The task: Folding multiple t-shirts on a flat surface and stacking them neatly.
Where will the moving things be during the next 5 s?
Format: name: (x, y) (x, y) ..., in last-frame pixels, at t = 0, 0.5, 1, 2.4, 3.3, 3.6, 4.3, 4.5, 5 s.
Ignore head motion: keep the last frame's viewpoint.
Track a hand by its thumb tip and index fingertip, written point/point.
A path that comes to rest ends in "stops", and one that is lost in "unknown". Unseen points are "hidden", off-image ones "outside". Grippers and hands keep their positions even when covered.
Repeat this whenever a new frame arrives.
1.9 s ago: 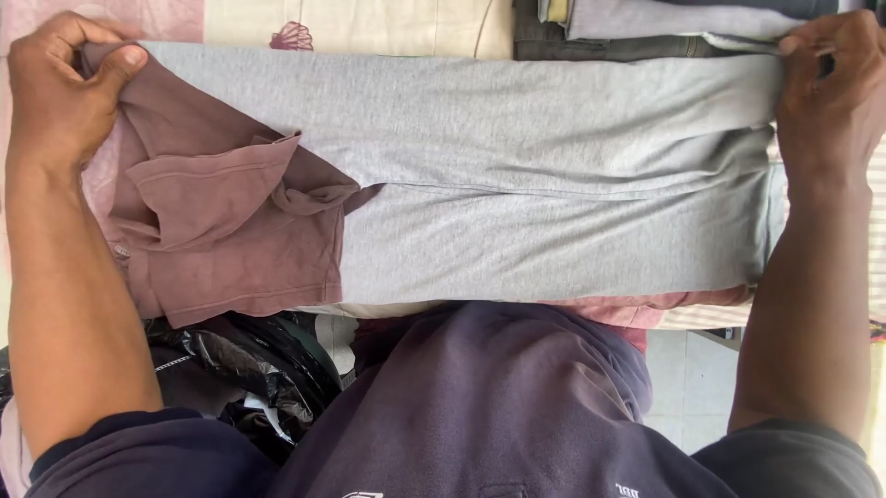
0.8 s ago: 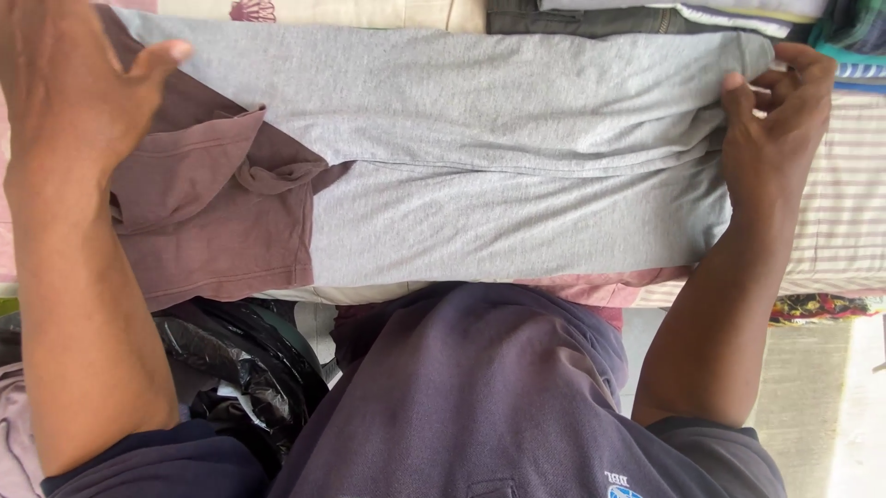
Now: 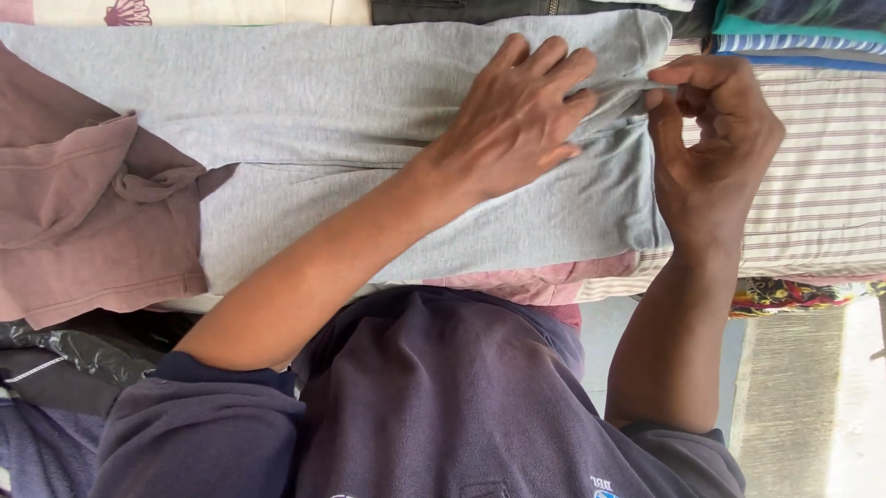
grey Starbucks t-shirt with mauve sleeves: (325, 159) (323, 169) (315, 160) (328, 174) (337, 191) (328, 190) (323, 180) (326, 174) (331, 172)
left hand: (576, 150)/(577, 102) (614, 32)/(586, 31) (603, 116)/(661, 44) (445, 279)/(484, 207) (462, 260)/(483, 207) (426, 144)/(437, 148) (478, 77)/(489, 94) (536, 116)/(518, 100) (563, 206)/(564, 128)
right hand: (665, 84)/(661, 81) (581, 150)/(553, 134) (636, 67)/(642, 54) (624, 252)/(613, 207) (617, 275)/(622, 217) (562, 169)/(540, 142) (638, 115)/(612, 106) (656, 176)/(613, 118) (649, 53)/(644, 60)

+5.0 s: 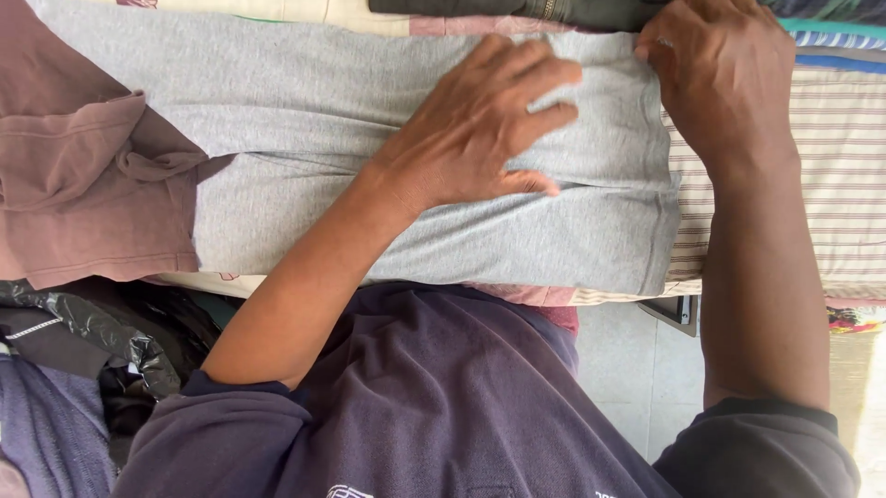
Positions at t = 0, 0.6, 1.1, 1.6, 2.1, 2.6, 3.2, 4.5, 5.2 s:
grey Starbucks t-shirt with mauve sleeves: (330, 155) (336, 156) (334, 154) (342, 151) (339, 154) (343, 151) (336, 152) (315, 166) (291, 176)
left hand: (555, 200)/(558, 117) (597, 116)/(612, 107) (625, 137)/(626, 60) (619, 175)/(620, 118) (639, 172)/(609, 152) (559, 211)/(586, 158) (549, 191)/(551, 145) (275, 130)/(264, 121) (183, 165)/(148, 164)
right hand: (660, 46)/(653, 52) (662, 77)/(638, 41) (696, 50)/(653, 12) (703, 89)/(670, 73) (690, 99)/(645, 84) (616, 166)/(622, 134) (661, 105)/(654, 109) (486, 142)/(493, 142) (459, 186)/(478, 142)

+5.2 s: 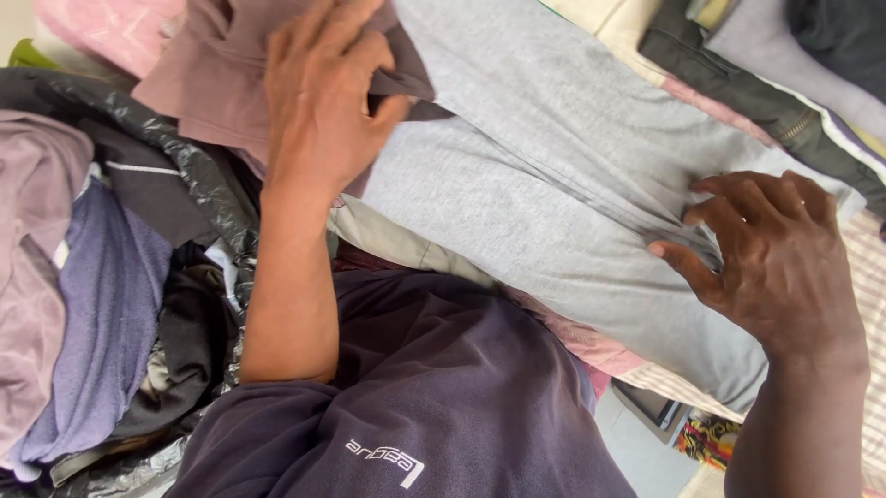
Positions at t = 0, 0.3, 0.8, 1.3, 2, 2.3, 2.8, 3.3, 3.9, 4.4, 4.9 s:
grey Starbucks t-shirt with mauve sleeves: (505, 159) (508, 149) (482, 138) (491, 138) (485, 146) (508, 148) (516, 149) (515, 153) (511, 146) (509, 150) (505, 141)
left hand: (404, 95)/(383, 80) (387, 105)/(348, 73) (297, 15)/outside (279, 12)/outside outside unknown
right hand: (650, 244)/(695, 217) (457, 163)/(467, 97) (354, 156)/(392, 92) (304, 30)/outside (256, 97)/(275, 6) outside outside outside (414, 101)/(413, 64) (413, 95)/(422, 67) outside

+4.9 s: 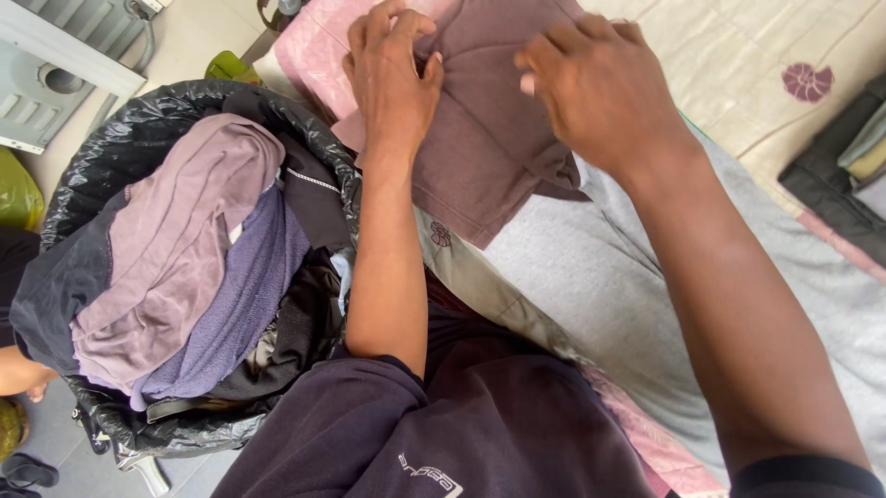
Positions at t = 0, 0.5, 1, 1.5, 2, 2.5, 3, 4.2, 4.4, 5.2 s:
grey Starbucks t-shirt with mauve sleeves: (623, 235) (615, 233) (621, 234) (623, 243) (624, 237) (626, 237) (622, 245) (650, 256) (630, 247) (653, 247)
left hand: (434, 60)/(431, 37) (448, 44)/(422, 46) (518, 68)/(525, 44) (590, 108)/(594, 53) (580, 191)/(578, 74) (601, 171)/(589, 103) (643, 262)/(655, 233) (757, 394)/(853, 375) (797, 458)/(862, 438) (769, 489)/outside
right hand: (523, 82)/(527, 67) (463, 10)/(474, 8) (509, 183)/(514, 104) (632, 122)/(623, 72) (615, 90)/(612, 95) (626, 116)/(612, 95) (848, 307)/outside outside outside outside

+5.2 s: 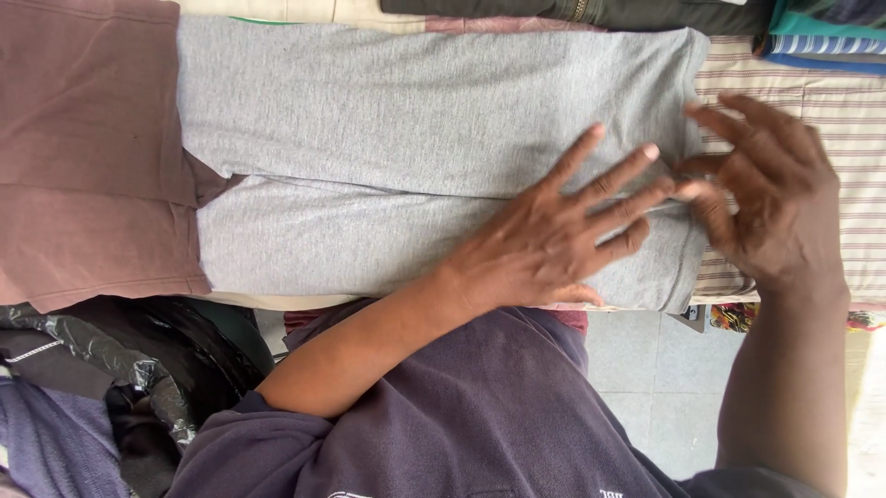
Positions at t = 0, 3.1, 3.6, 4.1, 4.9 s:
grey Starbucks t-shirt with mauve sleeves: (346, 166) (341, 177) (341, 175) (310, 189) (329, 184)
left hand: (592, 282)/(654, 217) (139, 45)/(86, 25) (151, 42)/(105, 36) (288, 104)/outside (360, 315)/(356, 205)
right hand: (679, 187)/(687, 172) (472, 108)/(482, 2) (470, 50)/(469, 41) (367, 123)/(386, 56) (419, 254)/(408, 124)

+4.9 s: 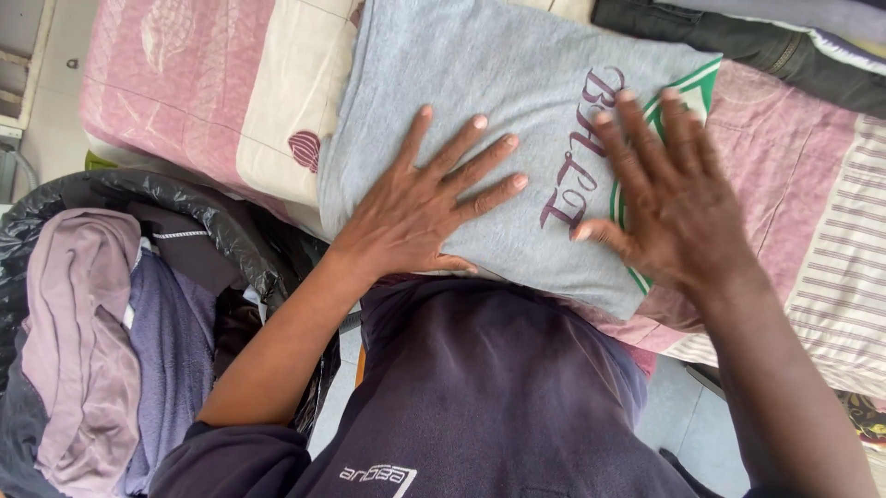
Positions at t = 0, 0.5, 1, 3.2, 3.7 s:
grey Starbucks t-shirt with mauve sleeves: (509, 152) (506, 148) (513, 152) (473, 139) (483, 140)
left hand: (480, 281)/(529, 176) (602, 275)/(652, 270) (368, 219)/(435, 168) (483, 11)/(439, 25) (396, 196)/(465, 160)
right hand: (580, 234)/(604, 116) (695, 45)/(685, 59) (642, 285)/(593, 238) (592, 42)/(590, 16) (513, 292)/(492, 205)

